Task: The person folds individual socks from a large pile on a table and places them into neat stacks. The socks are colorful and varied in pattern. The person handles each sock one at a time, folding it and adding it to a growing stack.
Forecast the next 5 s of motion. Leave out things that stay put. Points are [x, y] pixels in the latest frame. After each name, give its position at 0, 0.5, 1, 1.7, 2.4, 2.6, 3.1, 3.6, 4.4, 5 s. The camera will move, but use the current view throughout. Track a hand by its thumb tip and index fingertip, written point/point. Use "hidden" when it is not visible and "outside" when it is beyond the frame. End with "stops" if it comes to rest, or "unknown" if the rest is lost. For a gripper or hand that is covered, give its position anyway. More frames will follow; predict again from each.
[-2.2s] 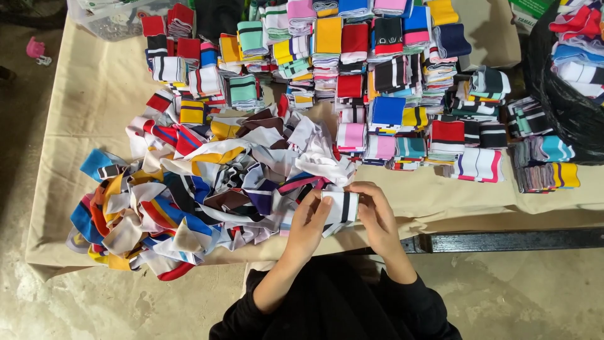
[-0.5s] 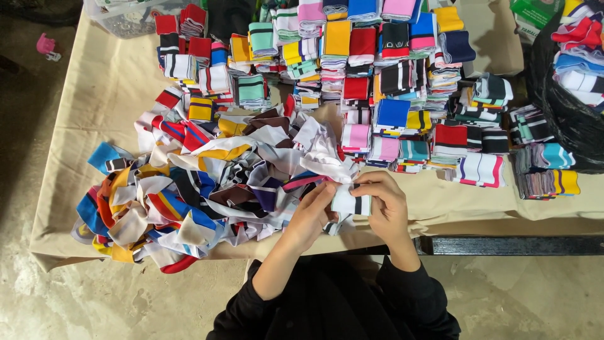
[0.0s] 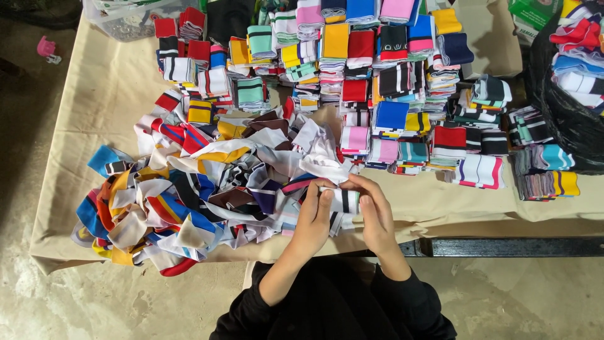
white sock with black stripe: [343, 202] [345, 187] [342, 190] [342, 205] [336, 195] [337, 195] [343, 194] [340, 201] [337, 197] [342, 194]
left hand: [327, 186]/[338, 189] [337, 189]/[344, 186] [332, 193]/[338, 189] [319, 196]/[334, 200] [325, 191]/[335, 192] [327, 188]/[339, 189] [340, 201]/[338, 191] [322, 190]/[336, 185] [327, 191]/[335, 184] [348, 200]/[335, 188]
right hand: [366, 195]/[349, 179] [354, 194]/[347, 195] [349, 198]/[346, 193] [359, 190]/[350, 197] [350, 198]/[340, 188] [351, 197]/[338, 191] [355, 197]/[352, 202] [363, 193]/[347, 194] [348, 207]/[357, 172] [354, 200]/[347, 198]

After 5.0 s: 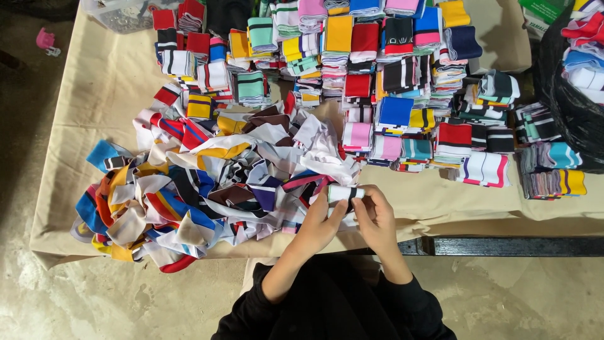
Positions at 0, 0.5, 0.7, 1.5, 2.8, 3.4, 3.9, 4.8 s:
left hand: [351, 200]/[338, 187] [341, 204]/[342, 189] [331, 196]/[341, 187] [336, 198]/[342, 186] [345, 195]/[340, 171] [329, 193]/[333, 179] [331, 189]/[336, 182] [334, 197]/[338, 187]
right hand: [357, 199]/[350, 197] [357, 195]/[352, 192] [358, 195]/[351, 195] [359, 208]/[361, 175] [353, 200]/[349, 198] [357, 195]/[353, 192] [362, 201]/[354, 183] [353, 197]/[346, 195]

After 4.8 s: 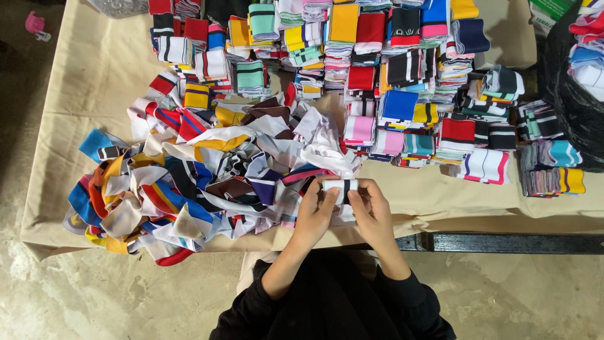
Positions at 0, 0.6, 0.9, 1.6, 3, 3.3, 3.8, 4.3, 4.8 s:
white sock with black stripe: [340, 189] [345, 193] [343, 190] [343, 190] [412, 121] [400, 100] stops
left hand: [335, 191]/[339, 181] [342, 193]/[340, 185] [339, 186]/[337, 180] [329, 183]/[332, 177] [304, 178]/[311, 173] [305, 181]/[312, 173] [304, 181]/[311, 172] [303, 182]/[310, 172] [292, 178]/[295, 165]
right hand: [354, 192]/[347, 190] [357, 191]/[353, 183] [356, 194]/[351, 190] [358, 193]/[353, 190] [428, 128]/[425, 124] [415, 102]/[414, 98] [419, 100]/[422, 93] [403, 105]/[407, 93] [402, 111]/[403, 100]

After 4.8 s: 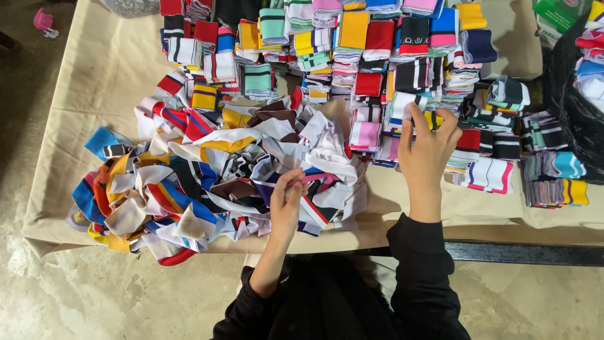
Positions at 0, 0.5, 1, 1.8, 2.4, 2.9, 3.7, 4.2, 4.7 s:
blue sock with pink stripe: [315, 176] [323, 183] [329, 185] [349, 189] [345, 207] [327, 198] [326, 196] [336, 221] [346, 203]
left hand: [297, 183]/[301, 170] [320, 191]/[316, 186] [319, 196]/[313, 181] [346, 208]/[359, 217] [305, 175]/[322, 172] [308, 174]/[313, 167] [309, 175]/[309, 175] [349, 203]/[354, 198] [327, 223]/[330, 214]
right hand: [409, 120]/[411, 108] [332, 199]/[331, 173] [359, 184]/[351, 184] [392, 195]/[393, 178] [369, 223]/[353, 207] [357, 201]/[360, 187] [365, 188]/[360, 200] [354, 196]/[348, 194] [367, 188]/[362, 189]

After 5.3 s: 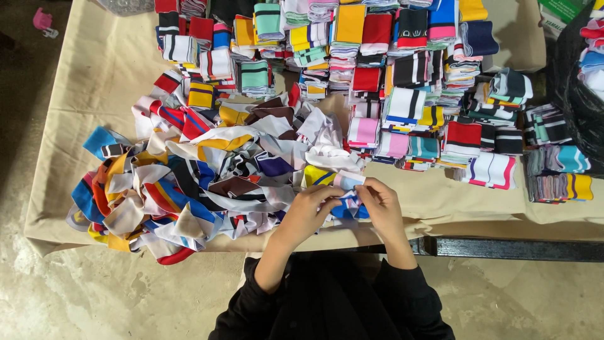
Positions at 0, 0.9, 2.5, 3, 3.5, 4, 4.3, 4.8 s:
blue sock with pink stripe: [347, 200] [351, 198] [346, 206] stops
left hand: [341, 200]/[347, 196] [337, 210]/[333, 206] [334, 184]/[329, 174] [333, 186]/[328, 176] [334, 184]/[333, 175] [343, 192]/[342, 182] [340, 189]/[339, 180] [333, 189]/[330, 172]

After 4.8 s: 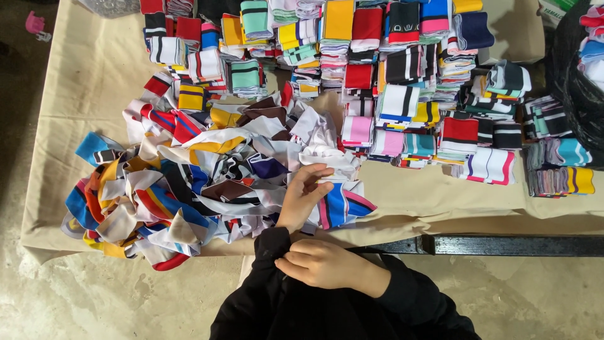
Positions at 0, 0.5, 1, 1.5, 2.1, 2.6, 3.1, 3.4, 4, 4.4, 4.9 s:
blue sock with pink stripe: [340, 205] [341, 198] [337, 200] [341, 197] [344, 198] [342, 199] [344, 190] [344, 188] [346, 199] [343, 193] [343, 191]
left hand: [330, 185]/[326, 168] [329, 185]/[324, 166] [337, 191]/[331, 167] [334, 190]/[332, 186] [337, 190]/[336, 189] [340, 194]/[339, 187] [341, 193]/[337, 190] [340, 193]/[336, 190] [336, 196]/[340, 179] [333, 184]/[340, 180] [326, 182]/[341, 181]
right hand: [286, 256]/[280, 260] [310, 235]/[305, 226] [343, 190]/[339, 197] [348, 192]/[343, 200] [355, 192]/[350, 202] [352, 194]/[347, 200] [351, 195]/[347, 198] [353, 193]/[349, 194] [366, 186]/[353, 198] [366, 185]/[350, 193] [366, 184]/[348, 188]

